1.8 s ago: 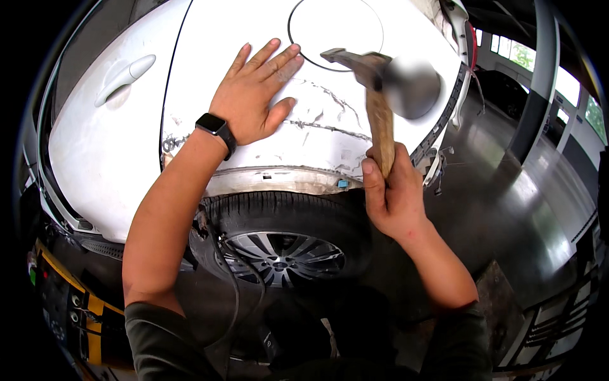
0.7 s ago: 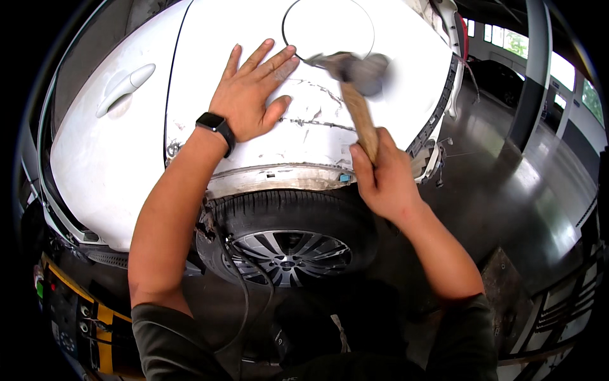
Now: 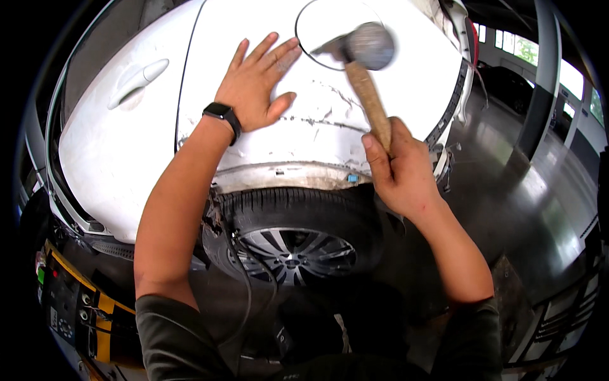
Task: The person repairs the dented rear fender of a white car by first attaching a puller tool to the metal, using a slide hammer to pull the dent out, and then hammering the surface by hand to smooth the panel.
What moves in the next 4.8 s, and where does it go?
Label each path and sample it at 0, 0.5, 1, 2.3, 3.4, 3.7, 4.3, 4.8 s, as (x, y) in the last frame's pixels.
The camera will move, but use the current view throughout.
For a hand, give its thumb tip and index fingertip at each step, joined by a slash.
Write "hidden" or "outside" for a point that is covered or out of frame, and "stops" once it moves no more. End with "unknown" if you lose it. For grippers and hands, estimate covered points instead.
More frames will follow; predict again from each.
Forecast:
wooden-handled body hammer: (364, 88) (380, 99) (383, 108) (396, 114) (400, 138) (400, 138) (418, 165) (450, 219)
left hand: (284, 86)/(293, 46) (283, 88)/(299, 45) (284, 89)/(297, 46) (285, 93)/(297, 50) (279, 90)/(296, 45) (280, 90)/(296, 44) (296, 88)/(283, 43) (398, 195)/(397, 144)
right hand: (364, 141)/(382, 144) (376, 147)/(392, 149) (383, 154)/(396, 155) (391, 161)/(405, 165) (402, 170)/(414, 172) (401, 173)/(413, 175) (412, 189)/(419, 185) (432, 239)/(429, 242)

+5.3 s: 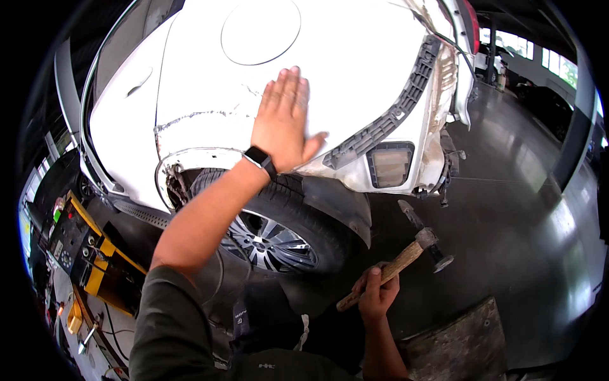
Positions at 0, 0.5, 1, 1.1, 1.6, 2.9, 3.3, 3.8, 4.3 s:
wooden-handled body hammer: (405, 257) (397, 255) (383, 263) (381, 267) (381, 256) (319, 129) (306, 130) (306, 119) (292, 97)
left hand: (318, 126)/(298, 75) (343, 190)/(358, 141) (290, 132)/(285, 86) (303, 146)/(302, 99) (305, 161)/(324, 118) (243, 120)/(254, 79) (243, 119)/(253, 78) (239, 111)/(250, 73) (232, 100)/(224, 64)
right hand: (377, 268)/(376, 268) (365, 270)/(365, 268) (349, 274)/(347, 275) (349, 276)/(347, 277) (351, 267)/(349, 267) (299, 167)/(315, 163) (295, 166)/(314, 168) (288, 158)/(310, 164) (270, 141)/(294, 148)

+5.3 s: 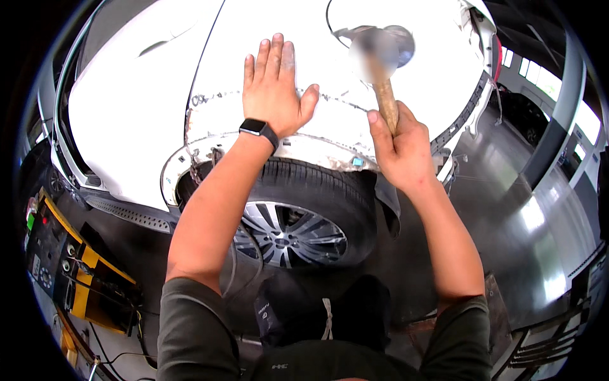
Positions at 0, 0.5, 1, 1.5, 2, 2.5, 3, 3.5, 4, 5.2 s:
wooden-handled body hammer: (381, 82) (359, 77) (353, 79) (383, 76) (362, 68) (395, 128) (383, 191) (414, 189) (368, 256) outside
right hand: (369, 118)/(382, 128) (359, 119)/(377, 129) (353, 115)/(371, 122) (360, 110)/(375, 122) (355, 113)/(372, 124) (379, 169)/(385, 175) (368, 220)/(368, 221) (390, 211)/(389, 223) (374, 291)/(375, 299) outside

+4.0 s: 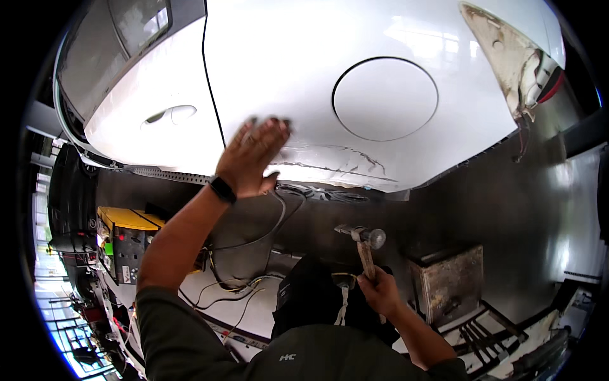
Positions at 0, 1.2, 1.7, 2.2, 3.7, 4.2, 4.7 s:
wooden-handled body hammer: (365, 253) (339, 317) (337, 314) (332, 288) (351, 202) (337, 192) (355, 212)
left hand: (275, 171)/(287, 133) (283, 131)/(323, 115) (283, 140)/(331, 136) (310, 166)/(356, 165) (270, 131)/(324, 135) stops
right hand: (360, 278)/(364, 277) (324, 323)/(322, 329) (321, 319)/(319, 323) (315, 291)/(312, 296) (299, 198)/(297, 199) (293, 195)/(298, 197) (305, 193)/(303, 195)

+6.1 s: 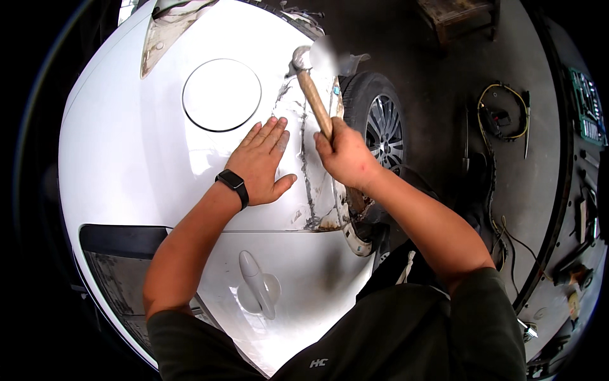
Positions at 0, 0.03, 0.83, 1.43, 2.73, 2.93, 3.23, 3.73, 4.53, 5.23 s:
wooden-handled body hammer: (310, 91) (312, 88) (410, 143) (319, 131) (304, 149) (340, 136) (326, 143) (311, 142) (393, 184) (439, 170)
left hand: (288, 174)/(284, 132) (288, 175)/(284, 132) (310, 147)/(300, 106) unknown
right hand: (317, 133)/(329, 134) (318, 132)/(330, 134) (395, 171)/(400, 178) (311, 181)/(324, 185) (311, 191)/(323, 193) (315, 192)/(327, 190) (310, 197)/(322, 197) (307, 187)/(320, 188) (386, 216)/(389, 218) (425, 198)/(428, 204)

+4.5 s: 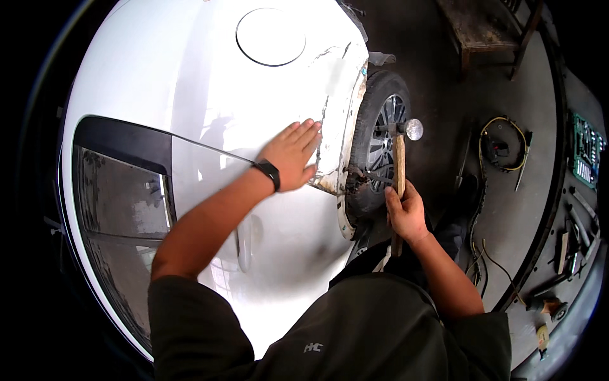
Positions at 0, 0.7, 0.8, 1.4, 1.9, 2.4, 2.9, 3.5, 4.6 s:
wooden-handled body hammer: (400, 160) (443, 158) (455, 158) (396, 155) (329, 143) (377, 146) (333, 151) (327, 152) (337, 147)
left hand: (315, 160)/(318, 135) (315, 96)/(312, 112) (313, 75)/(309, 97) (282, 79)/(287, 71) (285, 136)/(280, 89) unknown
right hand: (388, 187)/(389, 192) (426, 180)/(427, 187) (436, 176)/(436, 184) (380, 189)/(379, 190) (326, 179)/(335, 186) (338, 171)/(346, 169) (330, 175)/(340, 174) (329, 180)/(339, 180) (330, 174)/(339, 172)

